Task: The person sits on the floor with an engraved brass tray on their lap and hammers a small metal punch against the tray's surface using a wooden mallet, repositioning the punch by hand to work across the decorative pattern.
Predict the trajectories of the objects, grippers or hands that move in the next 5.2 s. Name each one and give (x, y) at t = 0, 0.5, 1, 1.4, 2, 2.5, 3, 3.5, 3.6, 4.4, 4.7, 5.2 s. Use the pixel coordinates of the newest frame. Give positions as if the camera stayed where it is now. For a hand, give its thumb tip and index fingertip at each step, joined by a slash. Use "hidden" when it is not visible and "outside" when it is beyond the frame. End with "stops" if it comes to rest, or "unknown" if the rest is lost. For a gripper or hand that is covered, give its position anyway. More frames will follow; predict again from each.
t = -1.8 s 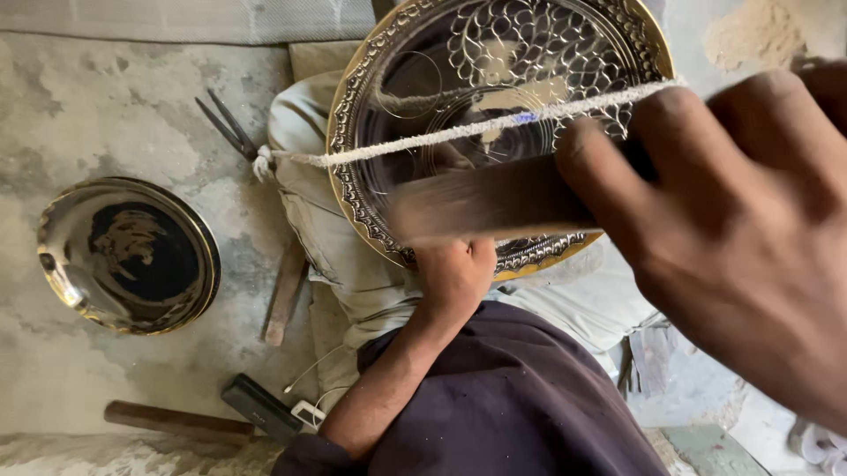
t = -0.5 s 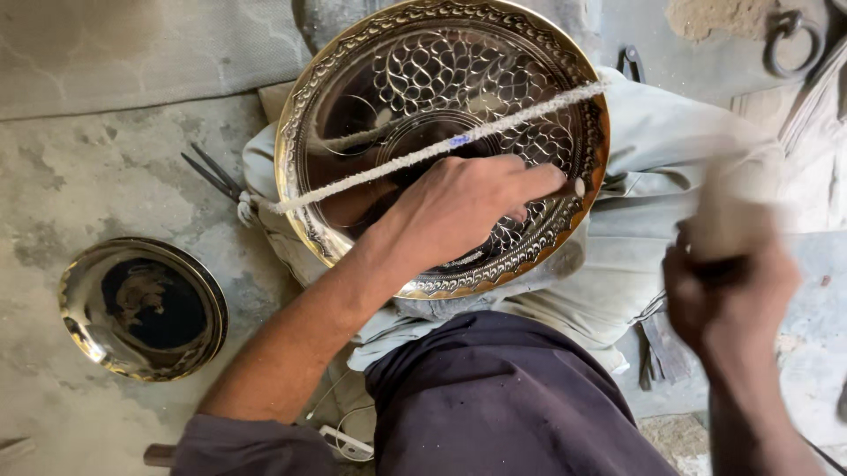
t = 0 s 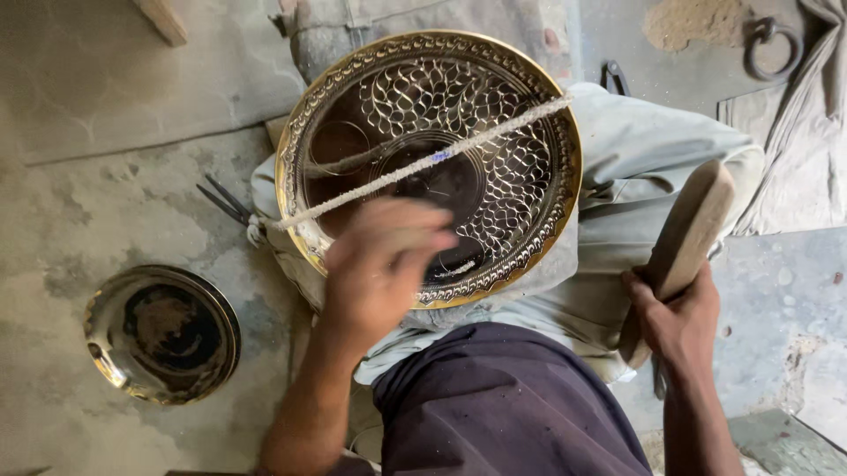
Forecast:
wooden mallet: (678, 258) (651, 251) (640, 255) (635, 253) (633, 255) (637, 258) (666, 295) (672, 340) (634, 302) (582, 196) (505, 224) (530, 268)
small metal punch: (417, 238) (286, 289) (299, 285) (294, 289) (310, 284) (338, 262) (510, 213) (536, 250) (536, 254) (449, 212) (397, 218) (316, 228)
left hand: (435, 240)/(429, 229) (301, 284)/(302, 279) (314, 293)/(318, 281) (307, 299)/(307, 283) (314, 285)/(319, 277) (360, 258)/(345, 254) (496, 237)/(512, 203) (505, 231)/(542, 234) (505, 234)/(542, 236) (467, 221)/(456, 193) (441, 237)/(426, 251) (415, 260)/(379, 254)
right hand: (632, 279)/(658, 262) (617, 261)/(654, 245) (609, 265)/(648, 241) (604, 265)/(642, 242) (604, 269)/(641, 251) (606, 275)/(645, 256) (625, 328)/(653, 299) (617, 344)/(656, 322) (620, 340)/(652, 309) (639, 225)/(612, 160) (571, 229)/(515, 160) (586, 274)/(557, 193)

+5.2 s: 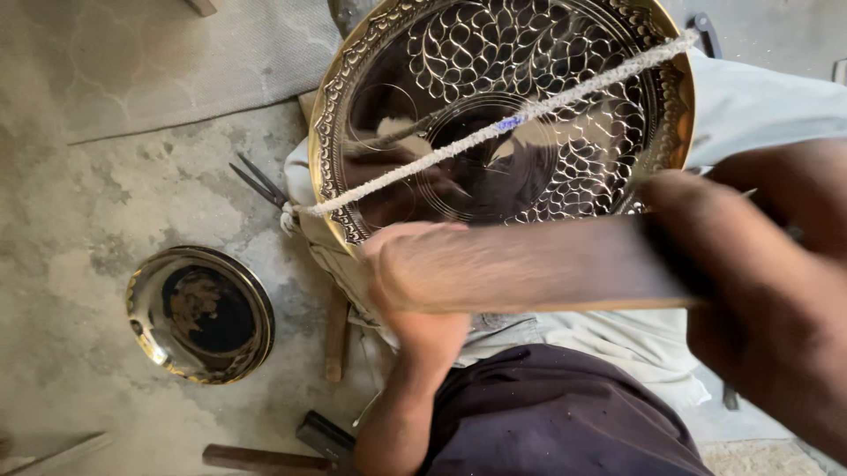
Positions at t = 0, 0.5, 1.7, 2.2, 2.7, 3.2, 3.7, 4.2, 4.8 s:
wooden mallet: (609, 262) (727, 93) (705, 270) (731, 166) (764, 285) (777, 237) (800, 256) (695, 297) (803, 220)
small metal punch: (354, 208) (275, 216) (621, 212) (542, 187) (533, 246) (507, 162) (581, 179) (626, 241) (497, 215)
left hand: (463, 247)/(424, 240) (311, 212)/(287, 190) (566, 223)/(626, 207) (549, 208)/(548, 168) (571, 279)/(545, 240) (533, 184)/(519, 144) (577, 213)/(594, 156) (580, 226)/(635, 225) (538, 226)/(512, 201)
right hand: (682, 271)/(655, 168) (662, 152)/(727, 129) (714, 297)/(743, 257) (781, 235)/(768, 161) (718, 397)/(687, 341) (688, 296)/(693, 261) (733, 281)/(754, 244) (690, 348)/(734, 309) (735, 308)/(782, 260)

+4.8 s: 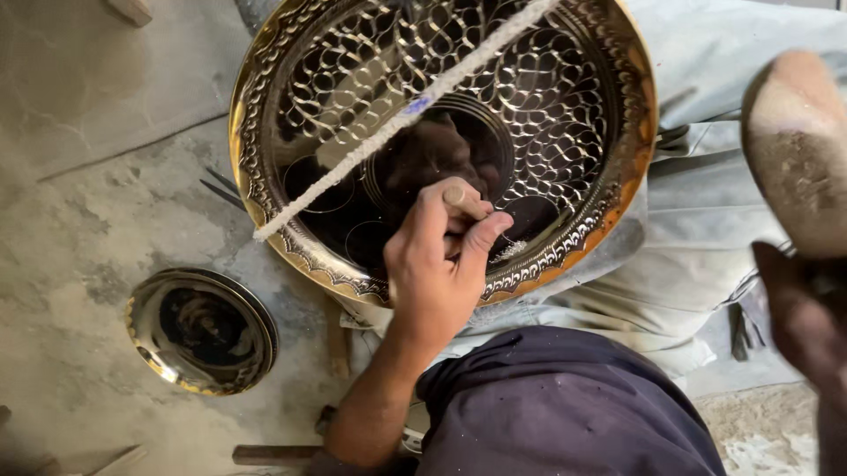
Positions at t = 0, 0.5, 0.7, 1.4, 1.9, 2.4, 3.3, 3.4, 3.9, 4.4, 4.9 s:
wooden mallet: (801, 165) (620, 116) (636, 97) (712, 119) (700, 199) (709, 228) (828, 185) (833, 235) (778, 181) (639, 158) (591, 180)
small metal punch: (463, 205) (473, 206) (486, 210) (516, 209) (536, 216) (547, 221) (550, 190) (552, 184) (581, 195) hidden hidden
left hand: (508, 212)/(478, 188) (509, 214)/(485, 198) (516, 220)/(489, 209) (531, 234)/(520, 186) (541, 242)/(537, 199) (541, 248)/(554, 211) (535, 219)/(544, 169) (541, 213)/(551, 170) (533, 209)/(566, 180) (493, 215)/(473, 203) (484, 210)/(470, 202)
right hand: (731, 269)/(779, 212) (757, 140)/(701, 56) (774, 132)/(701, 49) (784, 197)/(733, 126) (784, 222)/(762, 166) (773, 269)/(766, 211) (776, 273)/(798, 253) (779, 265)/(803, 239) (721, 229)/(747, 177) (690, 172)/(672, 92) (741, 196)/(665, 105)

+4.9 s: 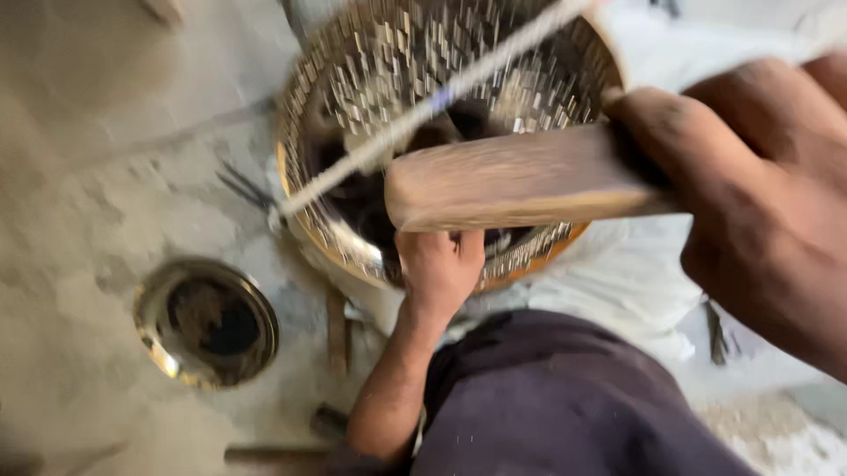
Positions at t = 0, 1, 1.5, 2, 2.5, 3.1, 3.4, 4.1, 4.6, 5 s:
wooden mallet: (582, 169) (627, 260) (665, 187) (664, 158) (659, 117) (676, 235) (698, 276) (668, 147) (578, 180) (624, 153)
small metal punch: hidden (552, 230) (493, 193) (490, 195) (487, 197) (531, 219) (562, 241) (495, 211) (444, 253) (475, 211)
left hand: (487, 204)/(475, 196) (524, 222)/(554, 221) (493, 206)/(501, 178) (474, 218)/(453, 209) (503, 209)/(489, 185) (517, 220)/(540, 195) (523, 239)/(556, 232) (496, 226)/(499, 196) (475, 233)/(456, 236) (496, 219)/(478, 198)
right hand: (707, 183)/(642, 104) (626, 300)/(654, 255) (665, 209)/(666, 141) (609, 174)/(564, 117) (692, 176)/(706, 90) (691, 247)/(699, 197) (670, 297)/(686, 261) (665, 211)/(661, 155) (596, 172)/(553, 118) (707, 161)/(658, 120)

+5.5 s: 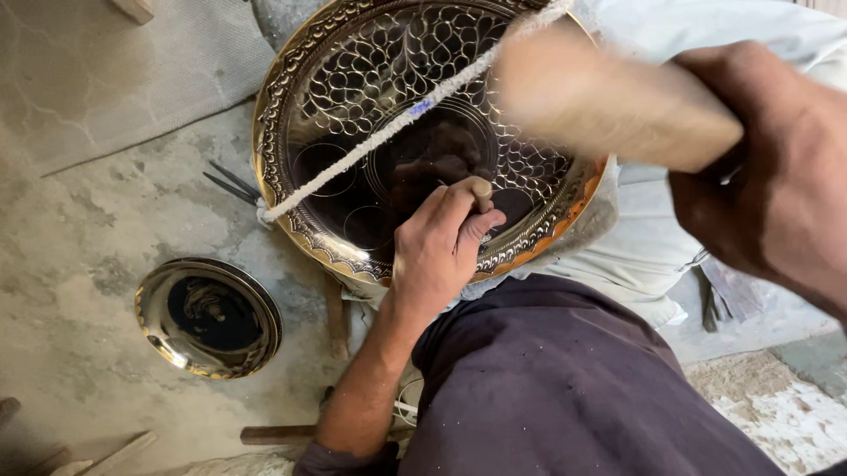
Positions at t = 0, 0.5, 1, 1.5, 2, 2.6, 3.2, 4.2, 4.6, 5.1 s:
wooden mallet: (635, 108) (656, 230) (707, 213) (572, 164) (559, 167) (671, 151) (701, 285) (632, 172) (544, 178) (703, 168)
small metal punch: (483, 198) (556, 224) (546, 219) (462, 220) (437, 240) (506, 204) (562, 259) (488, 215) (502, 213) (520, 210)
left hand: (501, 209)/(486, 186) (523, 224)/(557, 216) (512, 227)/(543, 210) (479, 221)/(463, 211) (472, 215)/(446, 196) (511, 226)/(513, 189) (525, 249)/(555, 250) (507, 230)/(498, 196) (474, 233)/(446, 224) (516, 235)/(522, 188)
right hand: (673, 162)/(648, 77) (669, 252)/(684, 212) (667, 246)/(704, 202) (640, 176)/(601, 119) (643, 163)/(603, 122) (675, 202)/(683, 129) (662, 299)/(681, 275) (707, 172)/(672, 126) (614, 173)/(561, 132) (737, 178)/(732, 141)

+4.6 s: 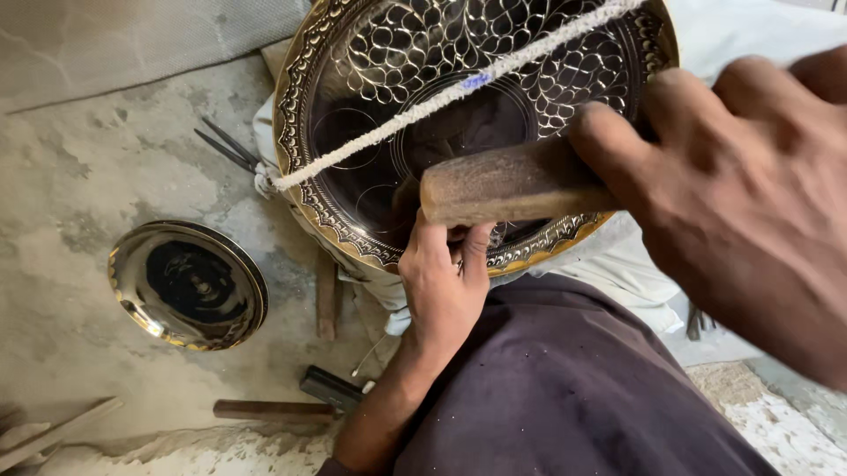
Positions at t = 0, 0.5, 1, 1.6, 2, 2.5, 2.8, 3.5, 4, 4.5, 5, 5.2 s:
wooden mallet: (582, 172) (735, 179) (677, 280) (675, 213) (613, 147) (679, 153) (633, 132) (695, 194) (700, 241) (701, 93) (535, 172) (518, 171)
small metal punch: (523, 205) (543, 204) (579, 247) (549, 213) (473, 196) (466, 200) (462, 202) (549, 194) (540, 200) (475, 196) (460, 241) (459, 239)
left hand: (490, 223)/(461, 211) (534, 229)/(550, 180) (529, 238)/(574, 234) (520, 232)/(549, 202) (496, 215)/(475, 194) (503, 204)/(476, 203) (499, 206)/(473, 202) (539, 212)/(556, 181) (526, 209)/(540, 197) (500, 203)/(479, 196) (486, 230)/(472, 235) (493, 224)/(474, 233)
right hand: (658, 175)/(610, 125) (768, 192)/(771, 155) (687, 282)/(709, 261) (667, 244)/(684, 208) (687, 194)/(659, 132) (756, 150)/(710, 74) (712, 142)/(663, 56) (744, 227)/(740, 151) (718, 254)/(738, 212) (723, 156)/(692, 92) (548, 192)/(490, 128) (542, 158)/(493, 94)

